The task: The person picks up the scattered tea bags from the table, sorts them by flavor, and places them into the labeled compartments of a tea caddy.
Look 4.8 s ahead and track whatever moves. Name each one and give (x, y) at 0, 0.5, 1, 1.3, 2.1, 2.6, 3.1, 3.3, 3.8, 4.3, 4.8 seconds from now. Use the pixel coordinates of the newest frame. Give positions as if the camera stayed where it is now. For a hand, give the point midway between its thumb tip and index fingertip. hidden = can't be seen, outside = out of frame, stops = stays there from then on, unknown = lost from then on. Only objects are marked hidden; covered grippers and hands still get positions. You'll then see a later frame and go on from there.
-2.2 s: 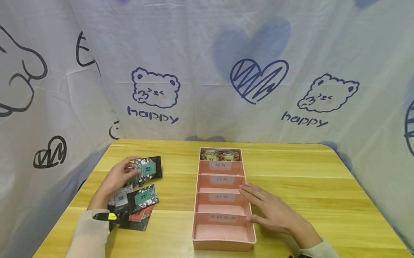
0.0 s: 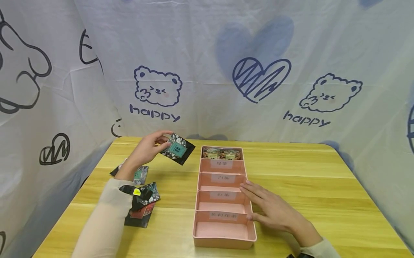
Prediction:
black floral tea bag with teal label: (179, 150) (188, 148) (196, 151) (200, 156) (205, 178) (208, 193) (212, 210) (212, 213) (211, 220) (211, 226) (210, 230)
left hand: (173, 138) (184, 135) (193, 138) (198, 142) (204, 161) (209, 175) (215, 190) (216, 194) (215, 202) (217, 208) (218, 217)

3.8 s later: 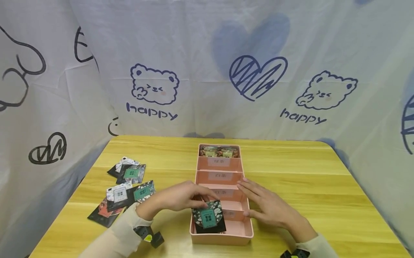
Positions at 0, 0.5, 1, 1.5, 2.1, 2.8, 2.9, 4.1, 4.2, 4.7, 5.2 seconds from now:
black floral tea bag with teal label: (208, 218) (209, 224) stops
left hand: (212, 199) (214, 206) (215, 214) (210, 211) (199, 197) (176, 184) (171, 182) (154, 185) stops

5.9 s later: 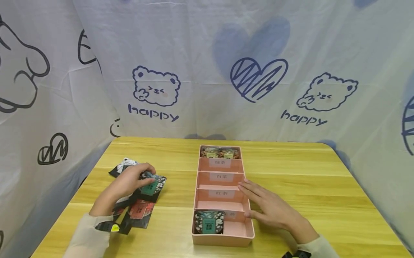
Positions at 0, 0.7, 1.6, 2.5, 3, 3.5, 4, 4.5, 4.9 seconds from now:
black floral tea bag with teal label: (150, 187) (165, 174) (188, 169) (209, 184) (217, 200) (223, 211) (229, 222) (234, 226) (237, 228)
left hand: (157, 175) (170, 164) (191, 157) (210, 170) (218, 184) (223, 195) (229, 207) (235, 210) (238, 216)

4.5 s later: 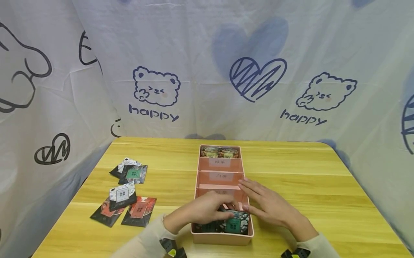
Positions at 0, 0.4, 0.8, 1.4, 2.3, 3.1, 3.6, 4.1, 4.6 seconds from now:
left hand: (234, 209) (237, 215) (235, 216) (232, 212) (229, 206) (205, 186) (183, 180) (159, 182) (152, 193)

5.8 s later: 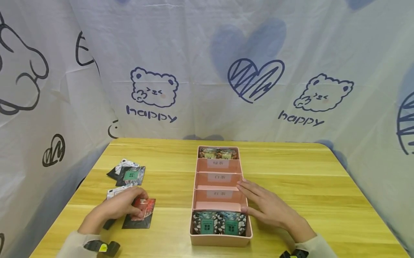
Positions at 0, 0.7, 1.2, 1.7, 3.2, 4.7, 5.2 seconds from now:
red and black tea bag: (140, 212) (147, 204) (154, 194) (160, 183) (202, 183) (207, 201) (209, 201)
left hand: (148, 204) (155, 191) (160, 180) (166, 169) (204, 167) (213, 188) (213, 190)

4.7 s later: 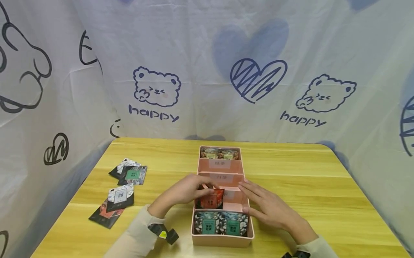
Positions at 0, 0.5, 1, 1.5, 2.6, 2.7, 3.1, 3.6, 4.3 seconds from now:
left hand: (215, 187) (216, 189) (217, 192) (216, 192) (190, 184) (185, 184) (164, 187) (143, 188) (123, 194)

